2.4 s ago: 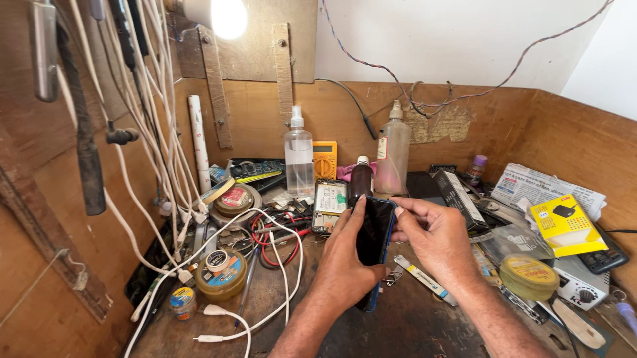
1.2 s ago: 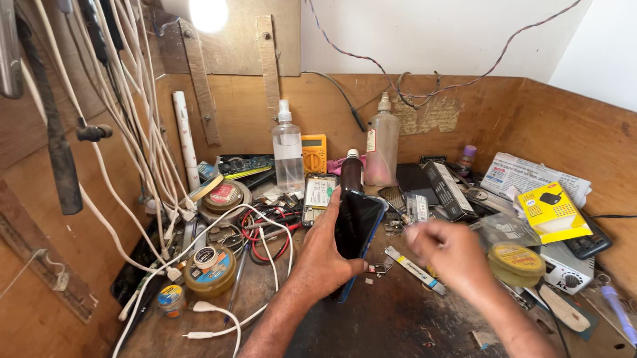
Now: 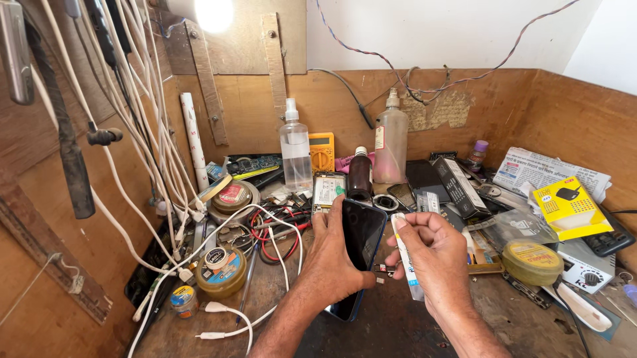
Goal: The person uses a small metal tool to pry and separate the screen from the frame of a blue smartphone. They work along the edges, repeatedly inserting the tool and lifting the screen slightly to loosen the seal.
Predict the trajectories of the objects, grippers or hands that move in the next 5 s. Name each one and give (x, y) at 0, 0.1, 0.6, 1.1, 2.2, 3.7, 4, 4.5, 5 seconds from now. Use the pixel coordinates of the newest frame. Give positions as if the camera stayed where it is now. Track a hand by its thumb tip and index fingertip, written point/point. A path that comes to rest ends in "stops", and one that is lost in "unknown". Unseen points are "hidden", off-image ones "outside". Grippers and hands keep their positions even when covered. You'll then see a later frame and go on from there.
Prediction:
blue smartphone: (360, 249) (361, 251) (361, 251) (365, 249) (363, 247) (343, 253) (345, 257) (342, 252) (344, 245)
flat metal pry tool with yellow and blue label: (407, 259) (407, 257) (405, 262) (409, 262) (416, 233) (405, 267) (416, 274) (409, 284) (400, 288)
left hand: (372, 282)/(334, 193) (372, 285)/(335, 194) (373, 283)/(337, 197) (373, 281)/(341, 196) (375, 284)/(334, 200) (356, 246)/(341, 215) (356, 246)/(342, 225) (340, 238)/(336, 225) (345, 237)/(334, 216)
right hand: (400, 222)/(399, 221) (400, 222)/(398, 221) (397, 224)/(397, 224) (397, 225)/(398, 228) (391, 218)/(396, 220) (392, 264)/(394, 259) (400, 271)/(406, 262) (375, 287)/(385, 263) (372, 290)/(382, 274)

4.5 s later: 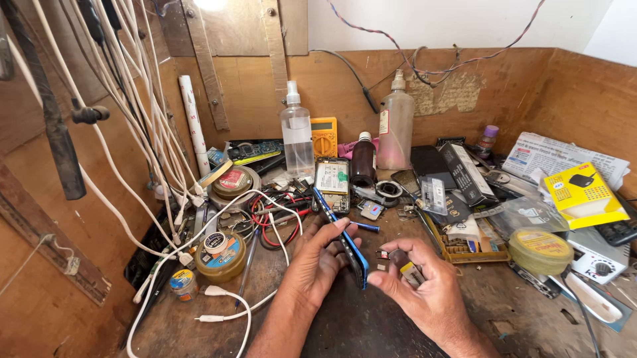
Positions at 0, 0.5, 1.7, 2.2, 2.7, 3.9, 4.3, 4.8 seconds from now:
left hand: (340, 224)/(337, 211) (345, 223)/(335, 203) (343, 223)/(339, 208) (337, 222)/(334, 206) (329, 216)/(330, 205) (336, 220)/(328, 200) (339, 222)/(330, 199) (342, 225)/(323, 195)
right hand: (375, 274)/(385, 250) (372, 277)/(383, 262) (380, 266)/(385, 257) (380, 266)/(388, 254) (380, 273)/(387, 257) (382, 277)/(389, 255) (384, 275)/(392, 253) (386, 275)/(395, 260)

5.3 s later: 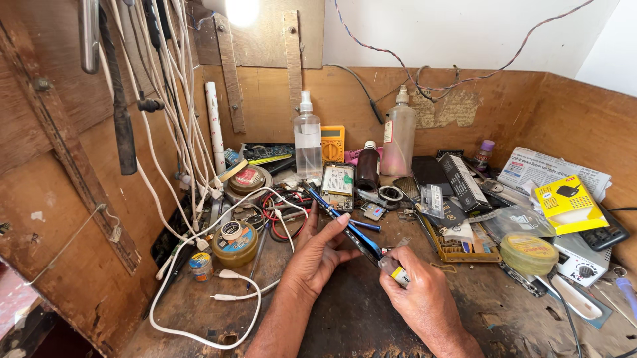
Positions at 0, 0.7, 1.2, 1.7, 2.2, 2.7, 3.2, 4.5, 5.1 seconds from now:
blue smartphone: (346, 225) (347, 225) (357, 231) (344, 221) (361, 217) (364, 218) (370, 214) (373, 221) (389, 222)
flat metal pry tool with yellow and blue label: (399, 274) (398, 274) (414, 284) (418, 282) (417, 239) (401, 236) (401, 206) (427, 211) (438, 214)
left hand: (344, 221)/(328, 194) (350, 222)/(320, 198) (363, 229)/(314, 198) (368, 223)/(300, 188) (374, 245)/(329, 169) (374, 248)/(334, 170) (380, 246)/(341, 168) (381, 260)/(354, 174) (381, 263)/(375, 180)
right hand: (383, 268)/(392, 258) (382, 271)/(392, 257) (390, 283)/(403, 275) (392, 276)/(405, 273) (411, 211)/(406, 214) (394, 204)/(395, 199) (397, 199)/(398, 196) (404, 201)/(404, 201) (417, 214)/(414, 211)

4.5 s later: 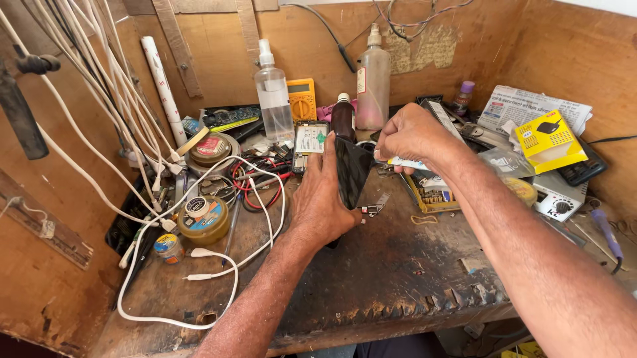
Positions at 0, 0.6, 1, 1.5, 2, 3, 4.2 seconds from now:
blue smartphone: (350, 179) (366, 179) (353, 181) (351, 184) (353, 183) (350, 180) (330, 192)
flat metal pry tool with yellow and blue label: (405, 163) (417, 165) (422, 179) (401, 173) (399, 173) (407, 195) (378, 241)
left hand: (362, 218)/(326, 131) (362, 221)/(348, 135) (343, 221)/(337, 132) (337, 221)/(335, 132) (339, 222)/(335, 132) (356, 217)/(326, 127) (335, 184)/(314, 155)
right hand: (382, 155)/(381, 155) (396, 167)/(392, 164) (390, 175)/(388, 174) (395, 178)/(390, 167) (393, 178)/(392, 167) (399, 198)/(399, 189) (358, 225)/(356, 199)

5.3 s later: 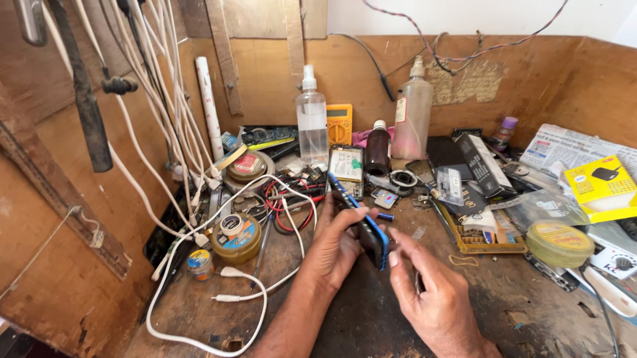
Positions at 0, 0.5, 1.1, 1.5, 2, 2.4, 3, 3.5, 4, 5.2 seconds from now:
blue smartphone: (358, 223) (352, 215) (361, 216) (359, 213) (357, 211) (366, 200) (372, 197) (370, 201) (379, 200) (385, 216)
flat metal pry tool with yellow and blue label: (417, 281) (407, 283) (406, 274) (416, 270) (429, 271) (437, 288) (431, 283) (426, 287) (422, 291) (474, 250)
left hand: (363, 211)/(350, 184) (349, 205)/(344, 186) (356, 206)/(354, 188) (356, 207)/(344, 181) (359, 207)/(334, 179) (357, 192)/(353, 177) (363, 190)/(357, 173) (364, 195)/(357, 179) (377, 198)/(349, 172) (356, 196)/(351, 183)
right hand: (393, 260)/(395, 231) (383, 268)/(387, 244) (397, 260)/(399, 236) (401, 254)/(404, 235) (403, 258)/(418, 272) (415, 240)/(397, 248) (420, 229)/(399, 232) (416, 233)/(404, 234) (423, 231)/(402, 232) (434, 243)/(431, 230)

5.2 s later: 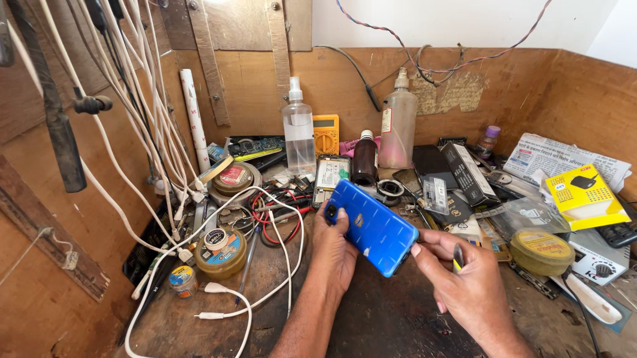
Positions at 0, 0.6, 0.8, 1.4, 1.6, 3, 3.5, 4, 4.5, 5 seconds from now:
blue smartphone: (371, 227) (373, 238) (371, 236) (366, 229) (367, 228) (375, 229) (379, 231) (382, 233) stops
flat metal pry tool with yellow and blue label: (458, 261) (432, 303) (427, 303) (443, 283) (450, 278) hidden (421, 221) (402, 210) (404, 206) hidden
left hand: (343, 207)/(339, 194) (394, 245)/(341, 199) (398, 253)/(350, 196) (384, 258)/(350, 195) (387, 259)/(351, 197) (394, 269)/(362, 194) (395, 256)/(365, 194) (399, 257)/(367, 194) (403, 257)/(369, 196) (404, 257)/(371, 196)
right hand: (419, 254)/(416, 240) (405, 286)/(413, 262) (401, 284)/(409, 262) (411, 273)/(416, 255) (443, 237)/(415, 260) (387, 232)/(387, 228) (401, 203)/(400, 200) (387, 188)/(389, 188) (387, 184)/(390, 186) (386, 178)/(387, 177)

